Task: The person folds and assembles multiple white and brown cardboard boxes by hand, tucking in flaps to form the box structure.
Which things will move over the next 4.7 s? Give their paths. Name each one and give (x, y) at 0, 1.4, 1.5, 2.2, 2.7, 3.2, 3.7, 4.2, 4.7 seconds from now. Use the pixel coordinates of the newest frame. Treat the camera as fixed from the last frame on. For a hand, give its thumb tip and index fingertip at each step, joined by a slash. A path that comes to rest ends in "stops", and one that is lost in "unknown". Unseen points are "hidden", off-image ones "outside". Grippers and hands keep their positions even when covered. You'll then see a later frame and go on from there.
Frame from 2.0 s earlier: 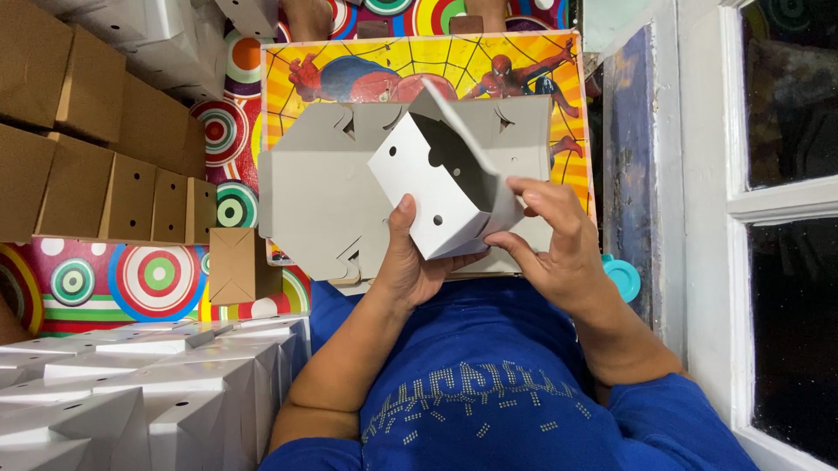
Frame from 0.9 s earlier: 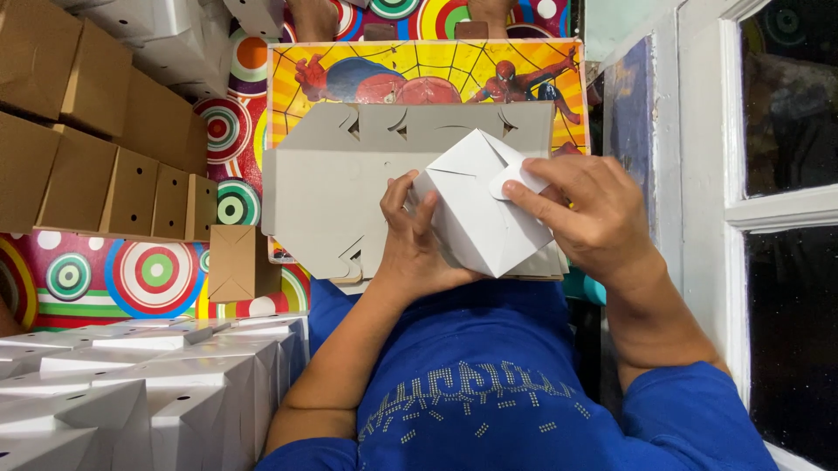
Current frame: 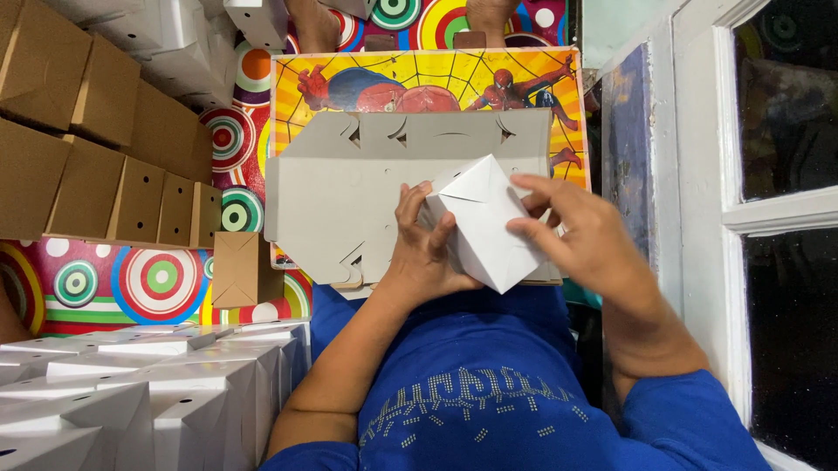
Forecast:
white cardboard box: (484, 220) (469, 187) (469, 187) (473, 219) outside hidden hidden hidden hidden
white cardboard box blank: (373, 190) (373, 190) (373, 190) (373, 190) (373, 190) (373, 190) (373, 190) (418, 169) (416, 161)
left hand: (488, 277)/(453, 216) (479, 249)/(409, 169) (478, 251)/(410, 167) (437, 259)/(411, 170) (302, 186)/(290, 143) (451, 252)/(445, 211) (462, 281)/(456, 242) (448, 215)/(448, 218) (461, 211)/(455, 215)
right hand: (513, 221)/(515, 172) (478, 238)/(517, 154) (479, 237)/(517, 155) (513, 221)/(563, 144) outside (460, 156)/(454, 104) (545, 168)/(557, 147) (555, 205)/(543, 183) (505, 204)/(507, 201)

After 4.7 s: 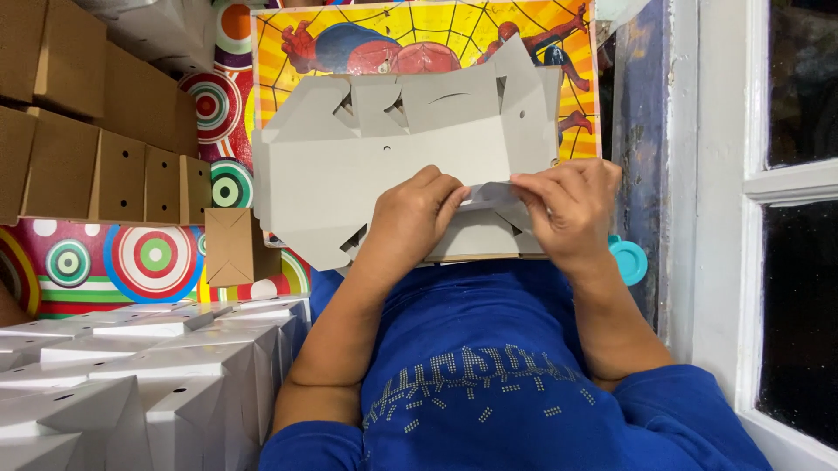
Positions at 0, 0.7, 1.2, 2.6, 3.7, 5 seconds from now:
white cardboard box blank: (419, 147) (420, 146) (443, 127) (466, 135) (498, 172) (481, 198)
left hand: (465, 192)/(459, 196) (455, 242)/(456, 226) (441, 178)/(421, 136) (491, 197)/(497, 164) (386, 189)/(403, 184) (451, 245)/(449, 211)
right hand: (513, 183)/(515, 181) (533, 180)/(541, 159) (567, 178)/(579, 165) (531, 196)/(536, 189) (491, 242)/(508, 173) (494, 205)/(510, 161)

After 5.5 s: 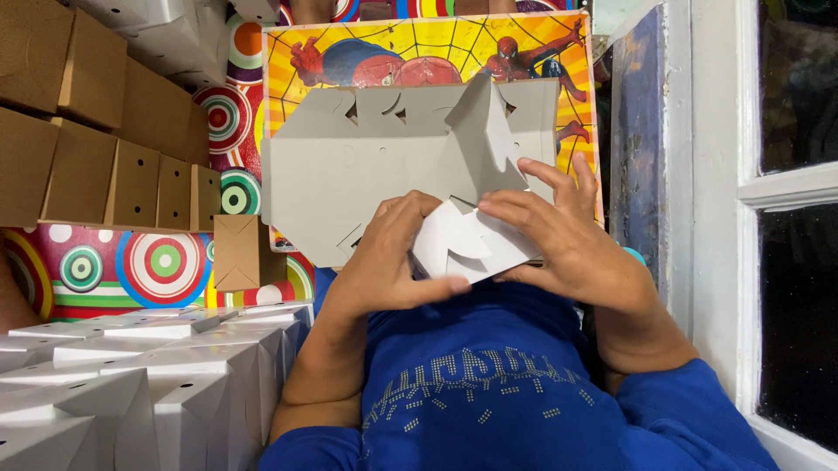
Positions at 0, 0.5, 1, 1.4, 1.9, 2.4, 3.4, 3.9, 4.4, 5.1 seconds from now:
white cardboard box blank: (478, 222) (479, 223) (485, 221) (505, 166) (471, 149) (473, 151) (479, 179) (485, 187) (491, 192) (473, 191)
left hand: (469, 287)/(450, 217) (455, 235)/(448, 204) (473, 240)/(476, 211) (406, 206)/(348, 172) (372, 187)/(444, 159) (403, 181)/(457, 167) (487, 269)/(408, 159) (486, 265)/(424, 175) (487, 266)/(438, 183) (466, 257)/(417, 153)
right hand: (493, 267)/(484, 210) (488, 270)/(484, 213) (489, 277)/(485, 217) (494, 235)/(560, 193) (591, 241)/(599, 235) (534, 193)/(567, 145) (567, 168)/(564, 137) (555, 158)/(516, 171) (543, 199)/(535, 172) (499, 262)/(511, 144)

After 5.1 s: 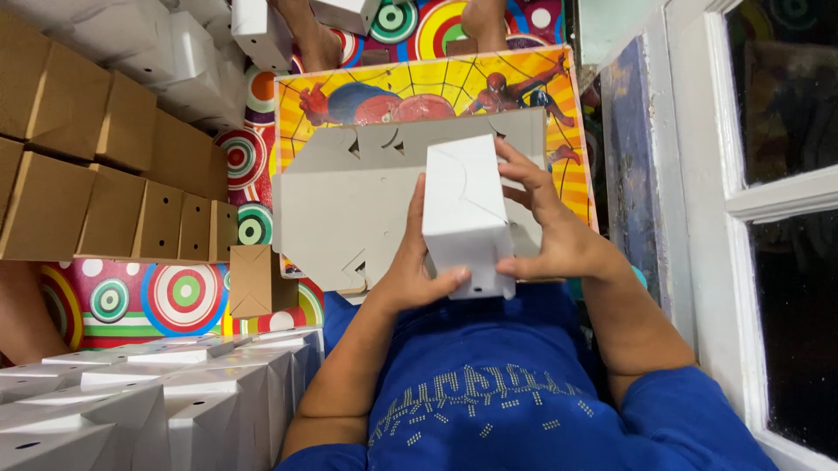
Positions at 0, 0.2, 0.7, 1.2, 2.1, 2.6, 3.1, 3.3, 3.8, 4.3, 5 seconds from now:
white cardboard box blank: (466, 213) (468, 201) (470, 196) (477, 192) (455, 301) hidden hidden hidden hidden hidden hidden
white cardboard box blank: (373, 203) (373, 203) (373, 203) (373, 203) (373, 203) (373, 203) (373, 203) (373, 203) (373, 203) (400, 149) (356, 161)
left hand: (464, 276)/(413, 181) (462, 245)/(412, 183) (486, 254)/(410, 170) (471, 274)/(425, 176) (413, 295)/(423, 208) (352, 200)/(337, 156) (469, 265)/(464, 231) (476, 281)/(469, 242) (479, 277)/(469, 242) (442, 248)/(447, 242) (453, 211)/(450, 211)
right hand: (494, 279)/(499, 168) (485, 257)/(511, 155) (487, 256)/(521, 162) (487, 243)/(531, 157) (501, 296)/(471, 246) (432, 106)/outside (518, 200)/(504, 153) (561, 192)/(558, 149) (532, 220)/(538, 221) (551, 210)/(553, 200) (518, 207)/(521, 199)

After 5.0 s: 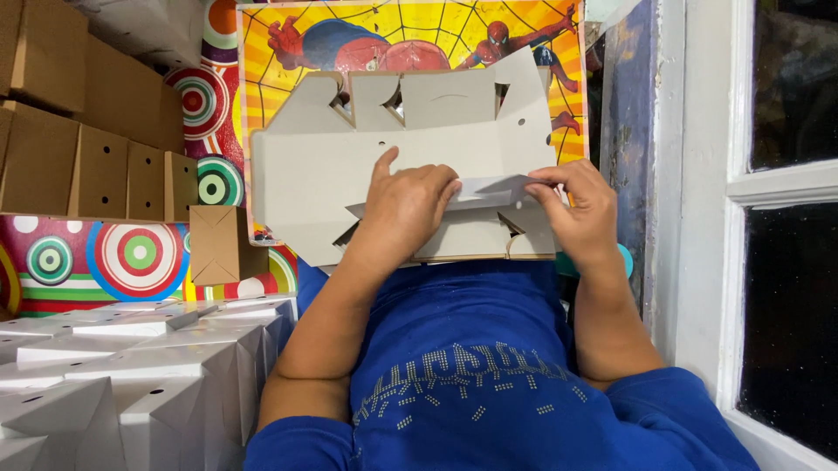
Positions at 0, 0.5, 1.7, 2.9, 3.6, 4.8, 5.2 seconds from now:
white cardboard box blank: (412, 150) (409, 151) (477, 128) (539, 139) hidden (444, 256) (448, 269)
left hand: (455, 185)/(451, 184) (471, 194)/(468, 194) (453, 186)/(468, 163) (478, 225)/(453, 191) (480, 317)/(446, 170) (443, 259)/(446, 270) (455, 264)/(454, 274)
right hand: (527, 184)/(531, 175) (497, 198)/(501, 197) (521, 176)/(534, 170) (521, 219)/(549, 183) (485, 277)/(498, 167) (531, 228)/(552, 190) (506, 270)/(505, 236)

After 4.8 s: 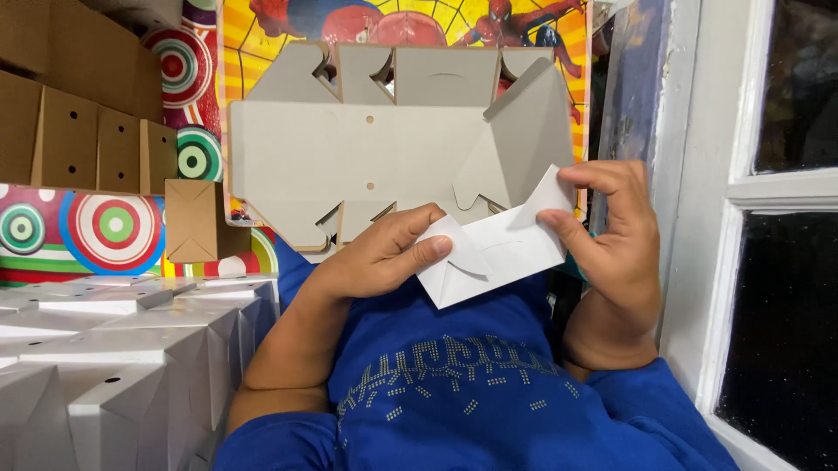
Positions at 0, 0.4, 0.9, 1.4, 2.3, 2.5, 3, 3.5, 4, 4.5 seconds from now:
white cardboard box blank: (504, 229) (496, 243) (501, 242) (495, 256) (488, 245) (482, 246) (502, 188) (485, 175) stops
left hand: (449, 239)/(451, 251) (462, 246)/(459, 256) (458, 250)/(455, 257) (469, 246)/(482, 231) (481, 227)/(493, 195) (477, 213)/(495, 169) (457, 206)/(457, 172) (467, 203)/(456, 151) (491, 238)/(458, 171) (482, 207)/(445, 157)
right hand: (542, 211)/(568, 172) (514, 255)/(515, 218) (527, 232)/(551, 202) (518, 244)/(538, 218) (500, 300)/(501, 227) (499, 299)/(491, 229) (503, 244)/(517, 181) (490, 227)/(492, 161) (481, 232)/(479, 171) (481, 235)/(481, 171)

